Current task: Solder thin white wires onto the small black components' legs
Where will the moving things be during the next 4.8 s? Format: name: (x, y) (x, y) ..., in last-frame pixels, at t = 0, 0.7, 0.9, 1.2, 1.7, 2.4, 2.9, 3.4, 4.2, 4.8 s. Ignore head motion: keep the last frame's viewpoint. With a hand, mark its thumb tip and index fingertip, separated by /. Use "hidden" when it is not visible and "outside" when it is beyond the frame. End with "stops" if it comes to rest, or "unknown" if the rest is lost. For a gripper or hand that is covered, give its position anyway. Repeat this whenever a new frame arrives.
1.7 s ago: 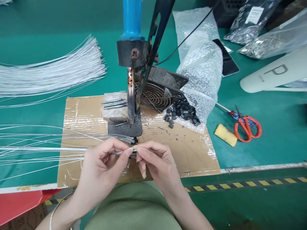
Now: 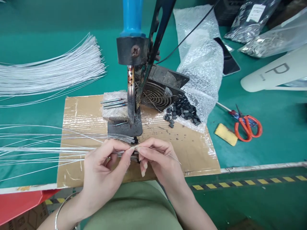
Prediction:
small bunch of thin white wires: (60, 149) (61, 150) (61, 150) (61, 149) (61, 151) (63, 151) (65, 150) (65, 151) (64, 150) (66, 146)
strand of solder wire: (166, 155) (164, 158) (165, 158) (166, 157) (164, 157) (166, 158) (165, 157) (188, 151) (171, 154) (167, 156)
small black component: hidden hidden hidden hidden hidden hidden hidden (170, 122) (141, 142) (135, 144)
left hand: (129, 151)/(130, 155) (129, 148)/(129, 151) (129, 148)/(129, 151) (129, 148)/(130, 153) (129, 147)/(129, 151) (130, 148)/(132, 153) (130, 146)/(130, 151) (127, 144)/(127, 146) (128, 145)/(128, 148) (131, 145)/(133, 150)
right hand: (138, 149)/(138, 153) (140, 147)/(138, 147) (140, 147)/(137, 147) (139, 147)/(137, 150) (139, 146)/(136, 146) (140, 148)/(137, 149) (141, 145)/(135, 146) (171, 124)/(172, 126) (142, 140)/(141, 138) (137, 142)/(136, 140)

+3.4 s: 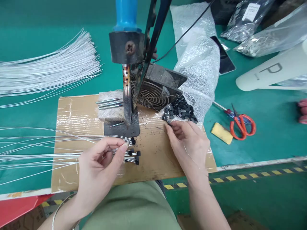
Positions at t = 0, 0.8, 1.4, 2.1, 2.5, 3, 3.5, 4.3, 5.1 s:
small bunch of thin white wires: (58, 156) (56, 155) (58, 152) (58, 151) (60, 148) (59, 142) (58, 139) (58, 137) (56, 137)
strand of solder wire: (186, 151) (169, 156) (165, 158) (165, 159) (174, 167) (168, 158) (162, 156) (160, 151) (160, 152)
small black component: (167, 122) (138, 144) (133, 146) (133, 146) (133, 140) (132, 134) (131, 132) stops
left hand: (124, 146)/(124, 147) (125, 148)/(125, 150) (129, 148)/(131, 153) (128, 147)/(129, 152) (128, 141)/(127, 146) (125, 135)/(124, 139) (126, 133)/(125, 137) (124, 131)/(124, 134) (123, 131)/(123, 133)
right hand: (169, 124)/(170, 126) (140, 142)/(139, 140) (135, 144)/(134, 142) (136, 143)/(134, 144) (157, 140)/(150, 129) (148, 139)/(149, 148) (137, 138)/(142, 145) (136, 133)/(142, 141) (136, 136)/(141, 142)

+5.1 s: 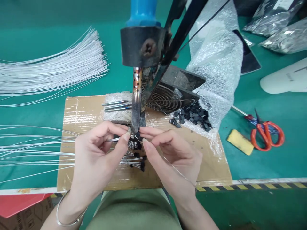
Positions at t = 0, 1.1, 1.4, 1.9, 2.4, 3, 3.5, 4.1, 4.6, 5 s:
strand of solder wire: (171, 164) (169, 167) (170, 168) (169, 168) (168, 167) (168, 167) (168, 168) (167, 167) (181, 157) (174, 165)
right hand: (143, 143)/(149, 151) (143, 144)/(146, 150) (142, 143)/(145, 150) (141, 144)/(144, 149) (141, 144)/(144, 149) (142, 144)/(145, 149) (141, 144)/(143, 149) (141, 144)/(143, 150) (172, 138)/(164, 133) (154, 141)/(155, 151)

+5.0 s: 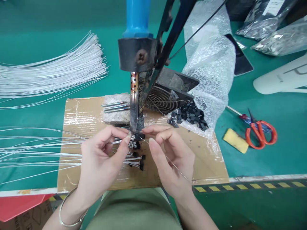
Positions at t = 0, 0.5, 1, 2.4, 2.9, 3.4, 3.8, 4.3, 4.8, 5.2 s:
strand of solder wire: (171, 162) (168, 164) (166, 162) (165, 163) (165, 163) (165, 163) (163, 164) stops
right hand: (152, 141)/(153, 150) (144, 142)/(148, 150) (144, 141)/(149, 149) (143, 142)/(147, 150) (143, 142)/(146, 149) (142, 142)/(145, 149) stops

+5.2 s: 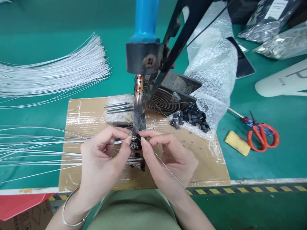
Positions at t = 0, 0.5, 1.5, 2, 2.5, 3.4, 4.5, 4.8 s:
small bunch of thin white wires: (60, 142) (60, 142) (58, 152) (58, 152) (58, 152) hidden hidden hidden
strand of solder wire: (165, 165) (164, 166) (168, 167) hidden hidden (168, 214) (166, 181) (178, 154)
small black component: (138, 137) (137, 137) (145, 158) stops
small bunch of thin white wires: hidden hidden hidden (7, 106) (12, 120) (26, 163) (61, 154) (60, 154)
left hand: (130, 139)/(131, 142) (130, 140)/(132, 143) (126, 146)/(131, 143) (76, 92)/(73, 90) unknown
right hand: (144, 143)/(145, 149) (143, 142)/(144, 147) (178, 134)/(173, 140) (241, 134)/(202, 130) (230, 134)/(197, 132) (145, 179)/(141, 154) (142, 167)/(143, 177) (172, 149)/(160, 160)

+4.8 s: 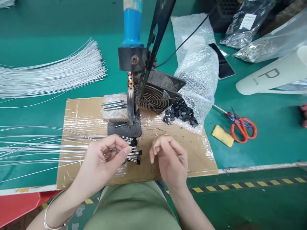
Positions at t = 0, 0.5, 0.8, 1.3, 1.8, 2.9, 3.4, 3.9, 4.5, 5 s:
strand of solder wire: (168, 144) (162, 160) (161, 158) (163, 155) (162, 156) (161, 154) (163, 155) (161, 156) (163, 155) (164, 154)
right hand: (163, 140)/(153, 151) (137, 146)/(130, 147) (135, 148)/(132, 145) (135, 147)/(133, 149) (137, 145)/(134, 146) (143, 141)/(134, 140) (145, 141)/(134, 141) (137, 146)/(134, 145) (137, 146)/(135, 148) (138, 146)/(135, 148)

